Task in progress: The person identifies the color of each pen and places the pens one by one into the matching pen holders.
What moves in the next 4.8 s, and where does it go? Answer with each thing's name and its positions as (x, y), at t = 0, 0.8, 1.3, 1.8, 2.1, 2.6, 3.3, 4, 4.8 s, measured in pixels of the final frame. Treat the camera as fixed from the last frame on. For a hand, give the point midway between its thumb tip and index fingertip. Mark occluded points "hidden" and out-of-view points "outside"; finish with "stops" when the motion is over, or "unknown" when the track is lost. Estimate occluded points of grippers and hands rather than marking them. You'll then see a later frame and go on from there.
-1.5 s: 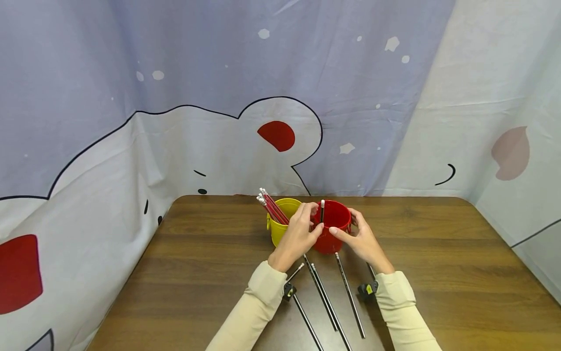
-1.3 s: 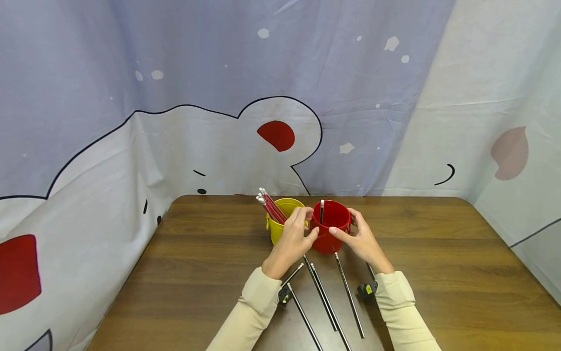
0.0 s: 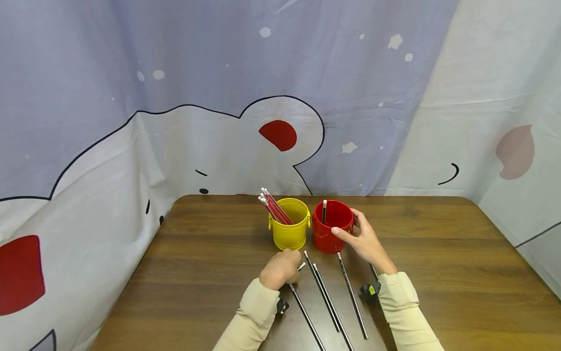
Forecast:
black pencil with white eraser: (288, 280) (291, 268) (293, 258) (299, 233) (300, 232) (313, 226) (336, 192) (344, 199) (333, 201)
left hand: (293, 274) (295, 262) (301, 239) (300, 219) (301, 219) (314, 214) (336, 182) (343, 197) (335, 199)

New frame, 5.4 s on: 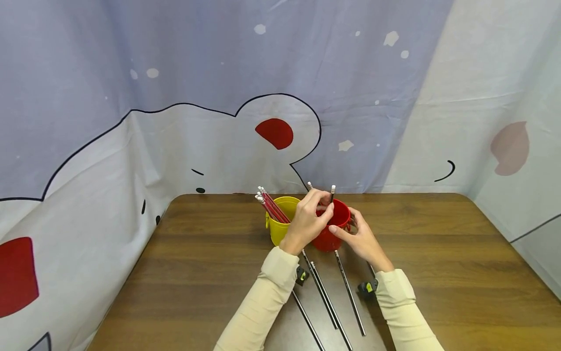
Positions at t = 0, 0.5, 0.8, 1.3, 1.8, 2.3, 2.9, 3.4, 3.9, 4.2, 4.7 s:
black pencil with white eraser: (330, 203) (326, 208) (323, 209) stops
black pencil with white eraser: (306, 318) (306, 318) (306, 318) (306, 318) (306, 318) (306, 318) (306, 318) (309, 319) (300, 319) (301, 315) (303, 299)
left hand: (331, 202) (325, 210) (323, 211) (312, 217) (300, 237) (295, 262) (300, 284) (301, 289) (302, 285) (303, 284) (303, 268)

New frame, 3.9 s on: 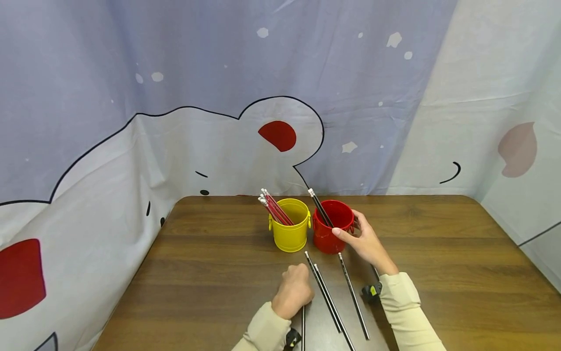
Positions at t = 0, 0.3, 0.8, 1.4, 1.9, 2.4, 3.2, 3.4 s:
black pencil with white eraser: (303, 322) (304, 318) (305, 302) (310, 269) (312, 252) (313, 249) (316, 204) (320, 197)
left hand: (305, 287) (307, 286) (307, 271) (311, 243) (313, 237) (315, 234) (317, 188) (320, 179)

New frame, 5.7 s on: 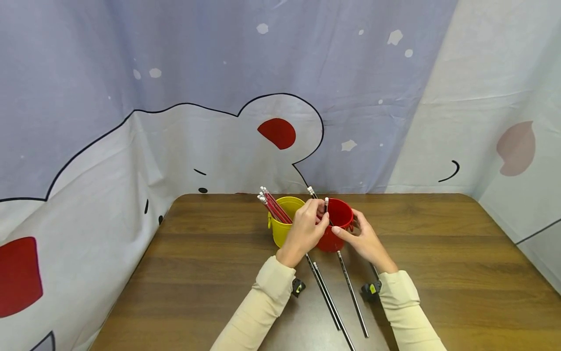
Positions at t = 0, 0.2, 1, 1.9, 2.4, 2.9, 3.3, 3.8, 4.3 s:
black pencil with white eraser: (322, 291) (322, 291) (322, 291) (323, 292) (319, 292) (313, 295) (311, 290) (315, 277) (323, 253)
left hand: (326, 209) (326, 210) (316, 245) (315, 273) (310, 274) (311, 272) (311, 270) (314, 261) (322, 242)

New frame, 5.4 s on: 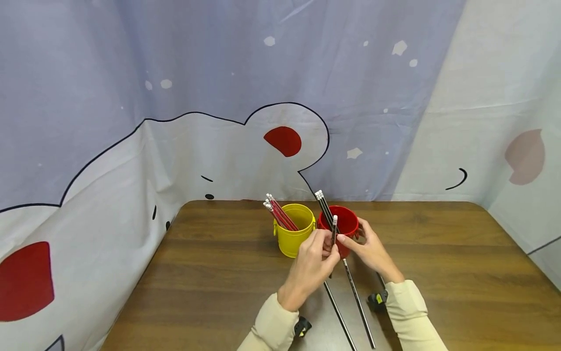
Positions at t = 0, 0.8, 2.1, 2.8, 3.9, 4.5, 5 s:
black pencil with white eraser: (333, 247) (334, 220) (336, 186) (334, 203) (327, 223) stops
left hand: (333, 243) (334, 216) (335, 183) (332, 206) (325, 226) (322, 231) (326, 283)

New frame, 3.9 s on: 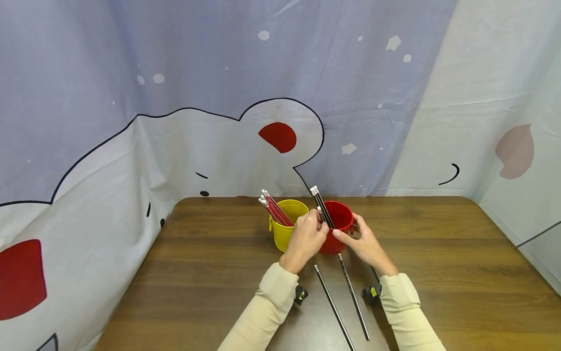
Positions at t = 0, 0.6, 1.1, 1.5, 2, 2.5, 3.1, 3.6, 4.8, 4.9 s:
black pencil with white eraser: (334, 308) (334, 308) (334, 308) (336, 310) (325, 311) (324, 309) (328, 292) (333, 267) (335, 229) (336, 223)
left hand: (321, 222) (317, 226) (321, 278) (324, 285) (323, 285) (323, 280) (326, 269) (331, 249) (335, 219) (336, 213)

